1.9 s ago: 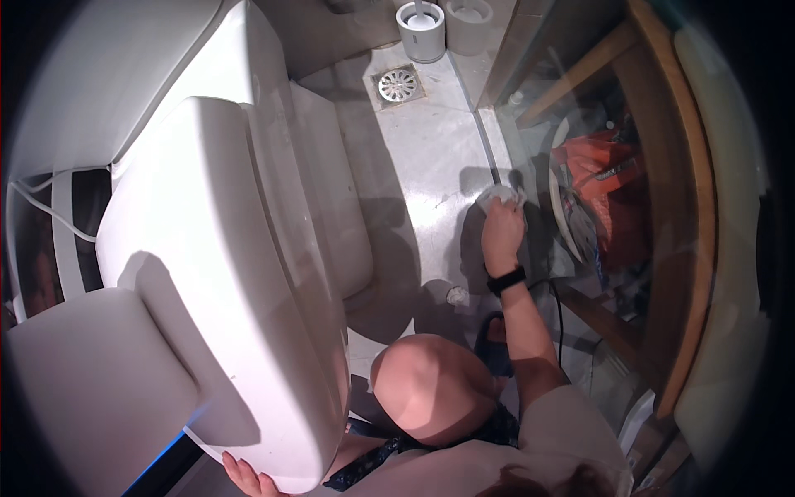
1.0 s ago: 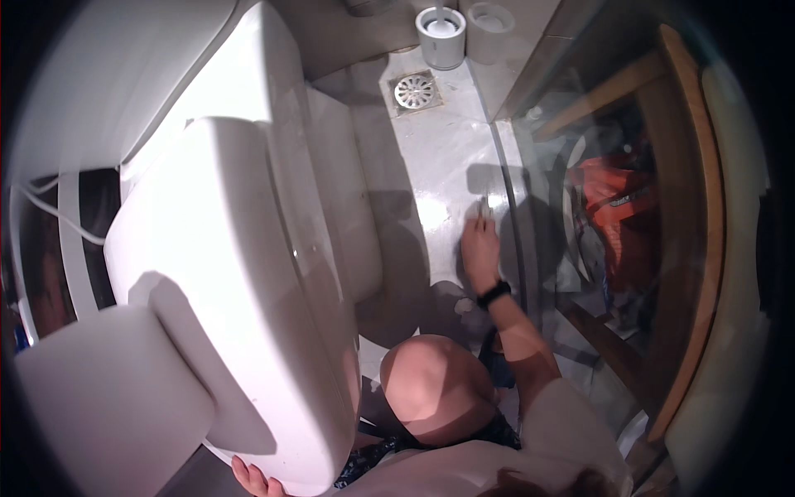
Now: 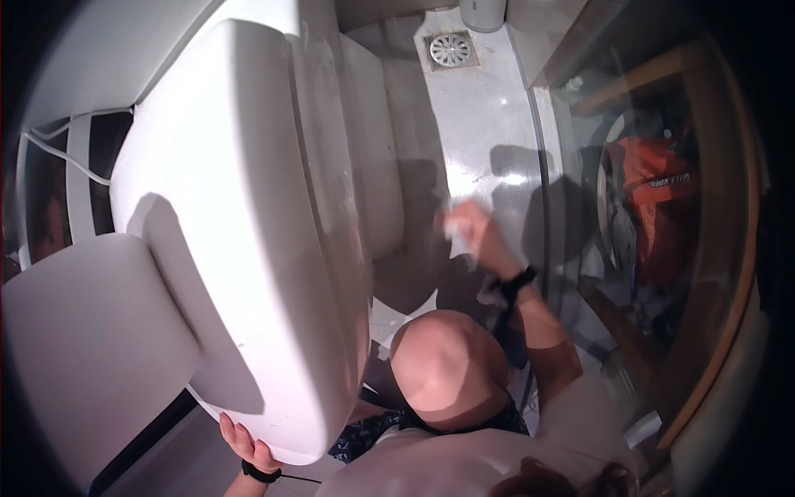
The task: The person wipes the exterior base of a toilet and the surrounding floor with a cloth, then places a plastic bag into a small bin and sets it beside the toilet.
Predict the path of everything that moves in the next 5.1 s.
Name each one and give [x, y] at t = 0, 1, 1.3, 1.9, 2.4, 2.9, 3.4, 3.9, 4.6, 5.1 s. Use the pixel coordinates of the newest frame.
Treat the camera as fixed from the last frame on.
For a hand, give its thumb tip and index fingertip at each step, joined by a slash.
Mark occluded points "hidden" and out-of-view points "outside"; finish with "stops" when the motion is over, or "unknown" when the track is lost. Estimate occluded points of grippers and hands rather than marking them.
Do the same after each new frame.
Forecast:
crumpled white cleaning wipe: [452, 226] [532, 159] [534, 229] [541, 156] [550, 246] [562, 335] [542, 257] [520, 177] [536, 283] [410, 280]
left hand: [287, 440]/[255, 441] [299, 459]/[255, 438] [297, 454]/[254, 430] [311, 435]/[275, 418] [310, 427]/[282, 412] [313, 423]/[295, 435] [295, 425]/[271, 422] [288, 434]/[260, 430] [291, 436]/[259, 428] [289, 431]/[267, 429]
right hand: [464, 223]/[450, 215] [528, 178]/[531, 171] [523, 247]/[530, 240] [536, 180]/[540, 177] [553, 265]/[557, 255] [563, 358]/[569, 339] [548, 267]/[556, 256] [527, 188]/[523, 178] [537, 293]/[538, 278] [416, 293]/[413, 284]

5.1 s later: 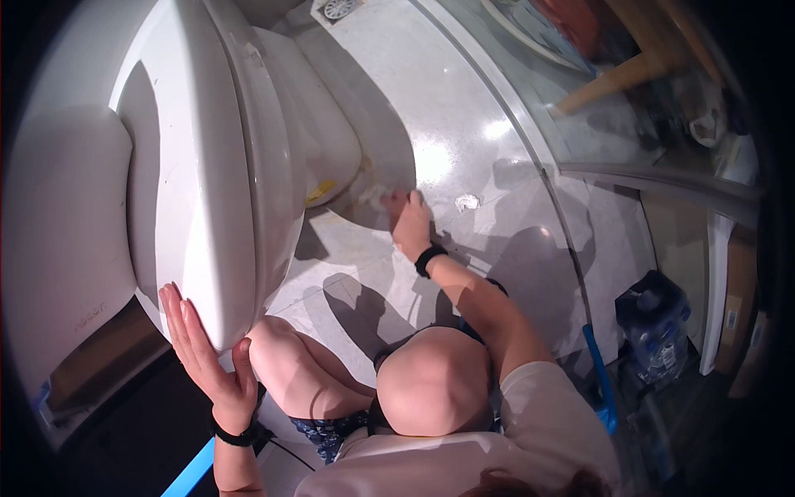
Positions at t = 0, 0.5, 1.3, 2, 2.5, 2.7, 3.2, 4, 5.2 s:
crumpled white cleaning wipe: [383, 199] [534, 179] [487, 214] [367, 206] [365, 218] [356, 233] [425, 165] [436, 154] [523, 236]
right hand: [395, 210]/[389, 202] [532, 201]/[534, 179] [494, 232]/[495, 207] [388, 217]/[377, 216] [376, 223]/[367, 216] [372, 252]/[364, 246] [437, 191]/[423, 178] [441, 160]/[439, 149] [508, 240]/[509, 233]

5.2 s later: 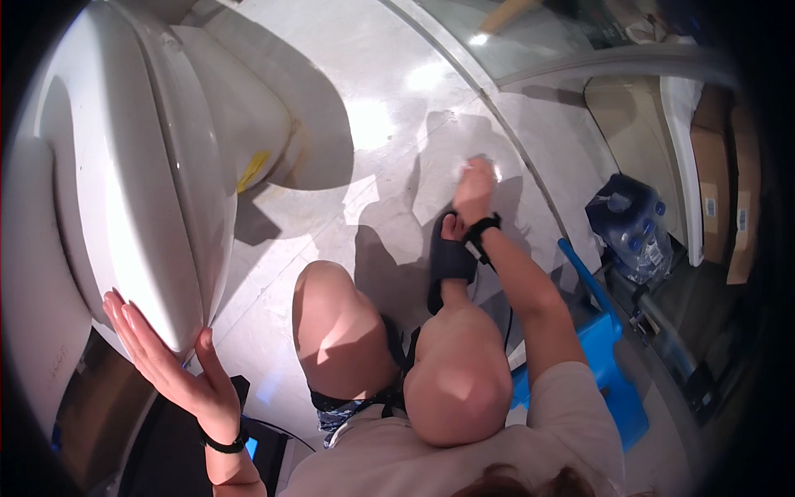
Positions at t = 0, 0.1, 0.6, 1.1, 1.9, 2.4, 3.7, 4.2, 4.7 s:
crumpled white cleaning wipe: [479, 165] [420, 168] [390, 244] outside hidden hidden [63, 265] hidden hidden
left hand: [198, 324]/[123, 296] [203, 321]/[128, 292] [218, 326]/[141, 289] unknown
right hand: [465, 172]/[464, 165] [413, 184]/[414, 178] [391, 256]/[386, 250] [576, 395]/[438, 259] unknown

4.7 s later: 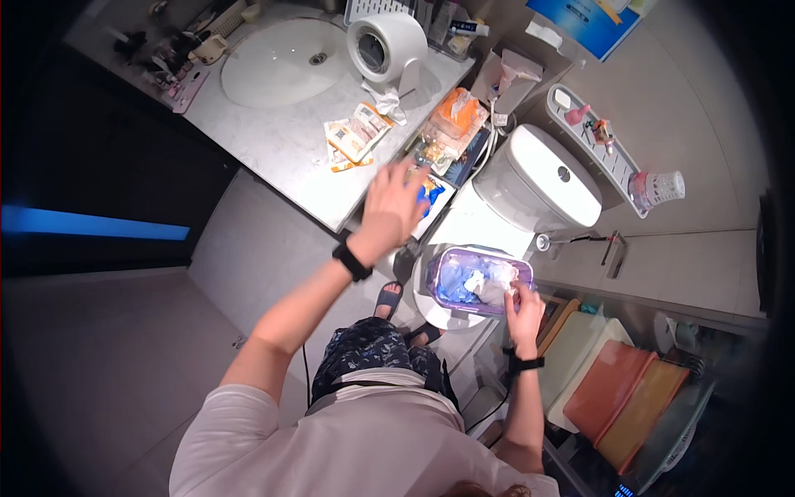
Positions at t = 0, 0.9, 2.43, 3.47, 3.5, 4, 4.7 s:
small crumpled white tissue: [388, 103] [468, 298] hidden hidden hidden hidden hidden
white printed plastic bag: hidden hidden [670, 436] [673, 421] [675, 420] [712, 411] [671, 450]
left hand: [421, 204]/[426, 170] [445, 316]/[456, 305] [537, 441]/[548, 435] [510, 443]/[521, 438] [510, 443]/[520, 438] [512, 445]/[524, 439] outside
right hand: [508, 296]/[513, 287] [471, 296]/[465, 289] [678, 442]/[682, 434] [686, 418]/[689, 411] [688, 420]/[690, 413] unknown

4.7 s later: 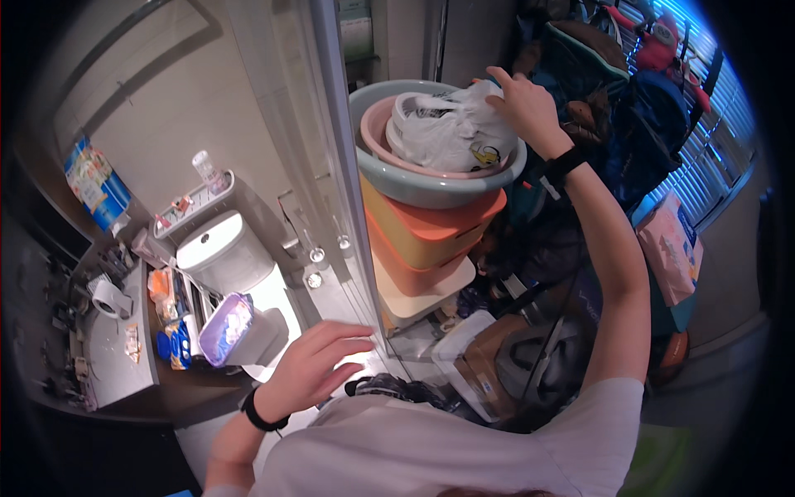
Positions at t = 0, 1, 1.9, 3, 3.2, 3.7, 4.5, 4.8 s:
white printed plastic bag: [453, 130] [520, 206] [244, 396] [218, 402] [206, 387] [213, 401] [240, 404] [242, 393]
left hand: [361, 368]/[371, 349] [488, 335]/[495, 291] [237, 417]/[235, 411] [233, 421]/[225, 415] [228, 413]/[218, 411] [230, 416]/[220, 406] [238, 411]/[230, 408] [244, 412]/[242, 411]
right hand: [495, 102]/[496, 76] [543, 238]/[564, 241] [269, 399]/[242, 392] [228, 408]/[227, 403] [231, 411]/[223, 405] [242, 404]/[234, 402] [254, 380]/[251, 374] [258, 366]/[257, 362]

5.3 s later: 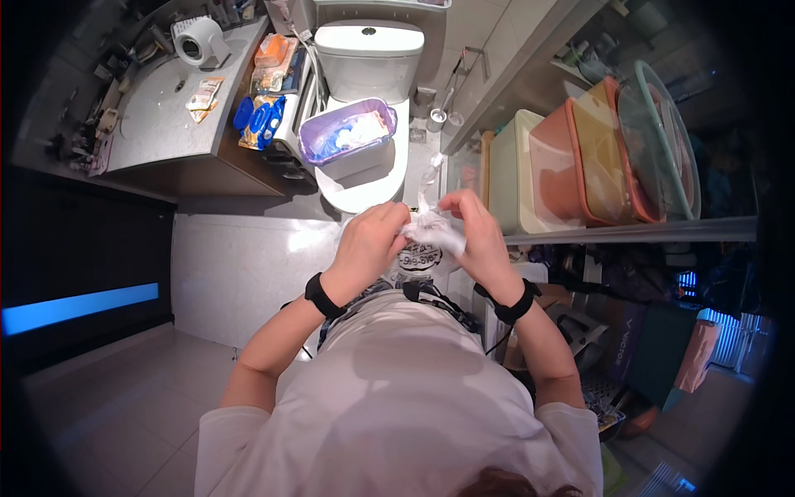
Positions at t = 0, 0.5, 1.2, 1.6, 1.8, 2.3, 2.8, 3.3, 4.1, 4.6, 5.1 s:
small crumpled white tissue: hidden hidden hidden [355, 233] [361, 241] [326, 267] [313, 276] [290, 276] [342, 275] [294, 262] [290, 264]
white printed plastic bag: [425, 239] [420, 229] [431, 230] [422, 236] [378, 245] [370, 244] [356, 271] [336, 258] [322, 256] [362, 271] [373, 255]
large white paper towel: hidden hidden hidden hidden hidden hidden hidden [347, 268] [374, 266] [351, 246] [338, 254]
left hand: [401, 236]/[402, 221] [375, 235]/[365, 223] [419, 264]/[419, 235] [371, 226]/[381, 221] [377, 232]/[390, 221] [339, 255]/[357, 247] [327, 258]/[346, 252] [304, 260]/[325, 255] [364, 280]/[365, 263] [319, 252]/[316, 243] [308, 251]/[305, 242]
right hand: [436, 226]/[447, 206] [464, 207]/[469, 198] [459, 226]/[461, 228] [489, 221]/[488, 218] [435, 247]/[427, 239] [375, 260]/[369, 252] [386, 272]/[379, 269] [369, 274]/[365, 268] [381, 274]/[372, 258] [409, 255]/[398, 243] [408, 225]/[389, 208]

